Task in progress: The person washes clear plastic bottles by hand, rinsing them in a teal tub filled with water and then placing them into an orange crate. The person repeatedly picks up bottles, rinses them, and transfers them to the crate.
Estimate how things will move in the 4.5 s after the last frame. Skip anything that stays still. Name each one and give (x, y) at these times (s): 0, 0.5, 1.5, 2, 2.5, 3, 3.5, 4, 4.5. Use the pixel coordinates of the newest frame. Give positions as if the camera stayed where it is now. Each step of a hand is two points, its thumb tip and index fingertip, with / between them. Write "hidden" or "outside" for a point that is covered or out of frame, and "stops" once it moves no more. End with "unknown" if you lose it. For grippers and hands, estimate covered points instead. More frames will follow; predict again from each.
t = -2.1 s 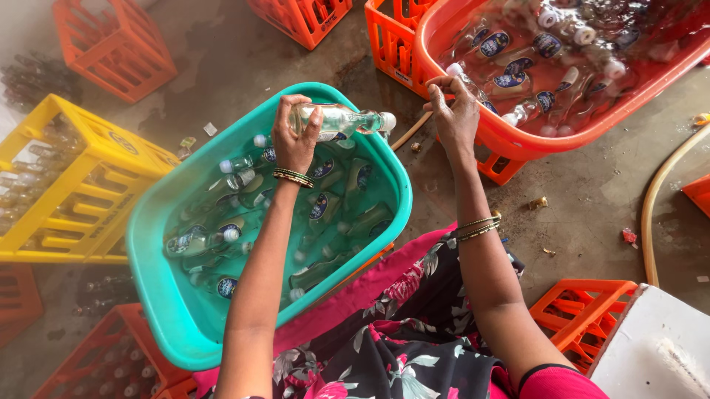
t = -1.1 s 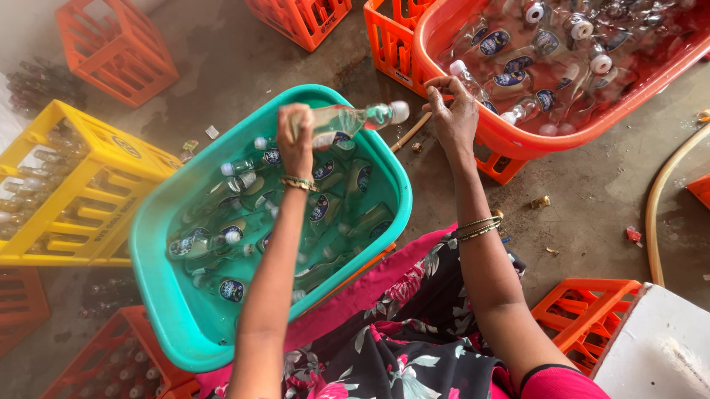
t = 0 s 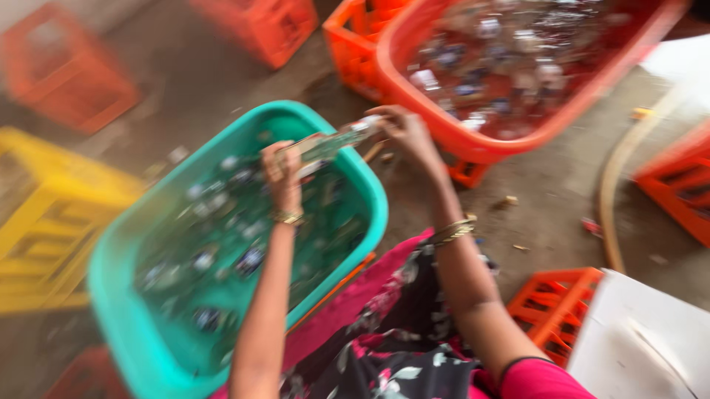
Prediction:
left hand: (290, 153)/(286, 146) (289, 143)/(284, 137) (289, 142)/(284, 138) (288, 137)/(283, 132) (290, 136)/(285, 129) (293, 135)/(287, 126) (295, 135)/(288, 127) stops

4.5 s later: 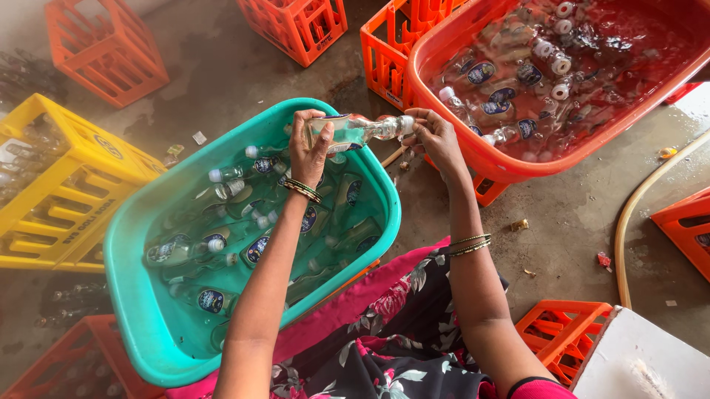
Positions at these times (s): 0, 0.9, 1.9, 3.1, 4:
clear bottle with white cap and blue label: (356, 131) (358, 126) (360, 125) (226, 233) (261, 243)
left hand: (329, 126)/(322, 117) (331, 121)/(324, 113) (338, 118)/(328, 107) (250, 252)/(219, 234) (265, 271)/(245, 246)
right hand: (416, 123)/(407, 113) (417, 123)/(407, 112) (419, 122)/(409, 111) (213, 208)/(223, 199) (257, 220)/(263, 210)

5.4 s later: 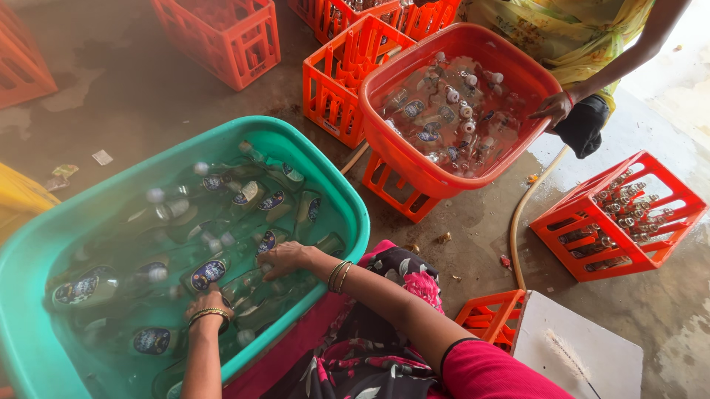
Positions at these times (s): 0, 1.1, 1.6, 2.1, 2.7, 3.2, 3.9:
clear bottle with white cap and blue label: (246, 285) (246, 245) (262, 231) (270, 221) (278, 211) (281, 206) (281, 200)
left hand: (233, 313)/(215, 283) (246, 266)/(228, 248) (238, 240)/(228, 236) (250, 227)/(230, 221) (263, 216)/(243, 210) (268, 211)/(246, 204) (272, 204)/(247, 196)
right hand: (263, 284)/(258, 265) (276, 213)/(272, 209) (296, 193)/(312, 214) (308, 194)/(319, 216) (318, 188)/(328, 209) stops

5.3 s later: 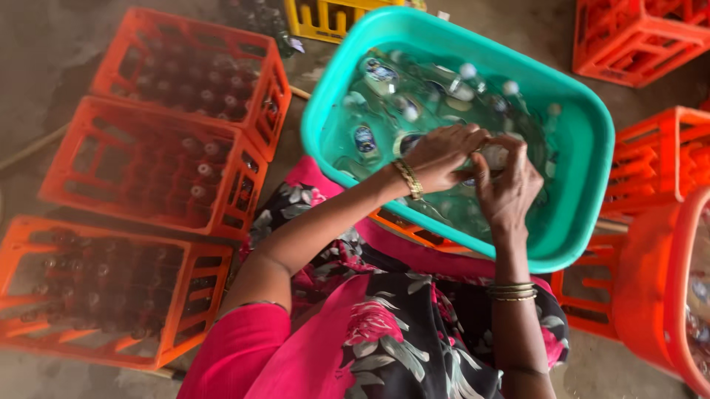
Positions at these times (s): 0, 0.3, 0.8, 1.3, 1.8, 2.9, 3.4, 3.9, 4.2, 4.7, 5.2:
clear bottle with white cap and blue label: (479, 162) (404, 147) (391, 147) (368, 163) (319, 169) (124, 180) (155, 190) (160, 197) (150, 198) (164, 203) (170, 199)
left hand: (480, 173)/(489, 137) (371, 180)/(381, 122) (365, 172)/(374, 116) (306, 133)/(329, 113) (334, 198)/(328, 137) (125, 161)/(92, 153) (161, 183)/(146, 171) (182, 187)/(172, 175) (183, 192)/(175, 181) (189, 194)/(181, 186) (190, 195)/(182, 189)
right hand: (469, 152)/(495, 142) (453, 139)/(460, 128) (454, 151)/(465, 131) (432, 172)/(444, 145) (343, 121)/(366, 116) (409, 200)/(409, 189) (408, 197)/(408, 189) (443, 189)/(443, 184) (485, 169)/(486, 164) (458, 190)/(468, 186) (437, 214)/(443, 202)

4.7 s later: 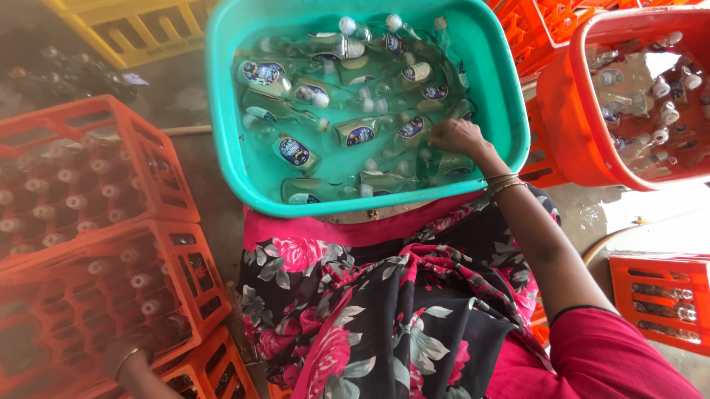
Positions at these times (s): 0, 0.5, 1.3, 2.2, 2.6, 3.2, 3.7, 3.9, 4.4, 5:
clear bottle with white cap and blue label: hidden hidden (458, 129) (560, 99) (576, 112) (574, 113) (578, 113) (577, 114) (583, 112) (584, 113)
left hand: (176, 304)/(160, 303) (181, 304)/(164, 304) (442, 137)/(422, 112) (553, 98)/(544, 76) (559, 124)/(596, 88) (557, 125)/(597, 92) (559, 125)/(601, 93) (560, 123)/(600, 92) (565, 123)/(608, 92) (567, 123)/(610, 93)
right hand: (426, 143)/(429, 135) (416, 173)/(414, 159) (517, 110)/(504, 95) (598, 104)/(581, 96) (587, 110)/(573, 103) (587, 114)/(574, 105) (590, 113)/(575, 106) (588, 111)/(571, 105) (592, 113)/(578, 107) (594, 114)/(576, 109)

